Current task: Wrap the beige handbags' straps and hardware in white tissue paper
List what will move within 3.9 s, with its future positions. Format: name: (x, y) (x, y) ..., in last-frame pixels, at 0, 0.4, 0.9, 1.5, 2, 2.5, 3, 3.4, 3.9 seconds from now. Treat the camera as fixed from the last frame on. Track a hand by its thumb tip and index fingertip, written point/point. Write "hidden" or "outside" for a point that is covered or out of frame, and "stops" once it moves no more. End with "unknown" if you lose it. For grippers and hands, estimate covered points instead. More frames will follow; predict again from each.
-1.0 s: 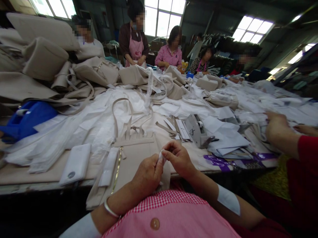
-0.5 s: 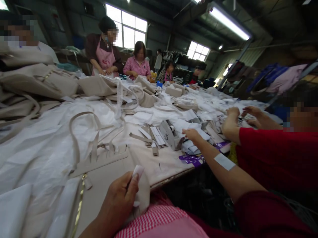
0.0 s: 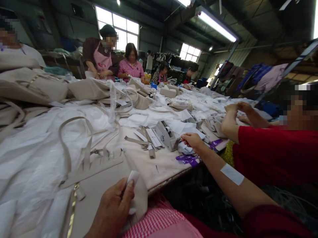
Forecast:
beige handbag with gold zipper: (97, 192) (95, 200) (88, 213) (88, 211) (86, 209) (83, 209) (87, 206) (90, 207) (90, 208)
white tissue strap wrapper: (133, 180) (131, 183) (135, 185) (134, 183) (132, 181) (126, 187) (128, 189) (134, 189) (134, 189)
left hand: (135, 183)/(133, 195) (134, 184)/(135, 190) (133, 190)/(135, 192) (131, 191)/(132, 180) (130, 185)/(135, 180) (126, 181)/(134, 185) (125, 181)/(136, 179) (131, 201)/(136, 208) (131, 200)/(136, 207)
right hand: (180, 138)/(181, 140) (175, 150)/(177, 153) (130, 183)/(139, 193) (133, 182)/(139, 191) (133, 182)/(137, 173) (129, 180)/(132, 186) (130, 173)/(134, 178) (136, 170)/(142, 178) (133, 200)/(131, 195)

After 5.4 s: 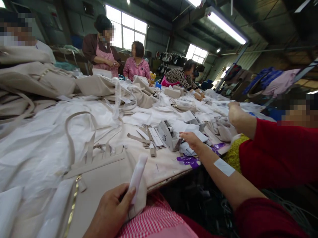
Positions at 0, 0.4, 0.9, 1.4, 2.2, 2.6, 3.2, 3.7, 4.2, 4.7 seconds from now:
beige handbag with gold zipper: (99, 185) (99, 184) (88, 205) (87, 205) (89, 201) (88, 202) (91, 196) (86, 209) (98, 210) (123, 191)
white tissue strap wrapper: (138, 177) (137, 176) (135, 178) (140, 173) (140, 172) (136, 174) (134, 181) (130, 184) (131, 180) (150, 172)
left hand: (136, 188)/(137, 197) (136, 188)/(139, 193) (132, 193)/(129, 206) (133, 191)/(132, 199) (133, 191)/(134, 192) (131, 189)/(134, 186) (130, 192)/(136, 194) (126, 204)/(134, 210) (50, 221)/(47, 209) (92, 197)/(87, 180)
right hand: (179, 135)/(180, 136) (180, 145)/(182, 147) (178, 150)/(180, 152) (133, 186)/(139, 196) (133, 184)/(141, 194) (134, 186)/(136, 187) (133, 188)/(138, 194) (128, 194)/(132, 192) (134, 180)/(135, 173) (156, 159)/(154, 159)

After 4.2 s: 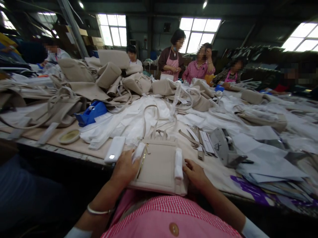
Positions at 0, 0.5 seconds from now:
beige handbag with gold zipper: (157, 168) (174, 167)
white tissue strap wrapper: (178, 164) (197, 168)
left hand: (140, 156)/(138, 151) (157, 157)/(154, 147)
right hand: (182, 165)/(182, 161) (206, 158)/(202, 158)

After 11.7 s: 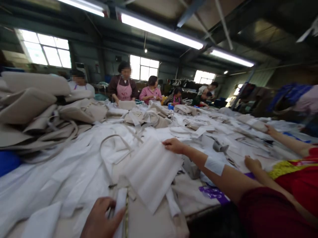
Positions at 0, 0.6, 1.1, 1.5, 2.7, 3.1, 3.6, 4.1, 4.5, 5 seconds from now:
beige handbag with gold zipper: (149, 221) (149, 221) (149, 221) (149, 221) outside outside outside outside stops
white tissue strap wrapper: (172, 202) (172, 202) (172, 202) (172, 202) (196, 204) outside (163, 197) (167, 200) stops
white padding sheet: (152, 172) (145, 162) (141, 184) (142, 186) (149, 187) (145, 199) (141, 197) (135, 203) stops
right hand: (166, 148)/(160, 145) (151, 141)/(148, 137) (137, 153)/(130, 154) (160, 175)/(158, 171) (171, 190)/(177, 195) (179, 202)/(177, 200) (168, 209)/(170, 205) (160, 168)/(163, 173) (143, 155)/(145, 156) (129, 158)/(130, 157)

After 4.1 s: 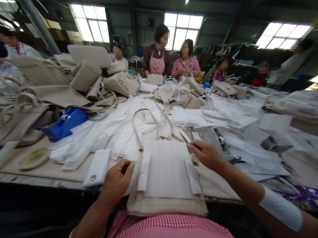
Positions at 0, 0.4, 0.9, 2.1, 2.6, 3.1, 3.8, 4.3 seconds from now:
long beige shoulder strap: (144, 110) (146, 110) (145, 110) hidden (159, 110) (162, 122) (161, 134) (176, 103)
right hand: (188, 146)/(190, 151) (170, 130)/(172, 132) (157, 130)/(158, 129) unknown

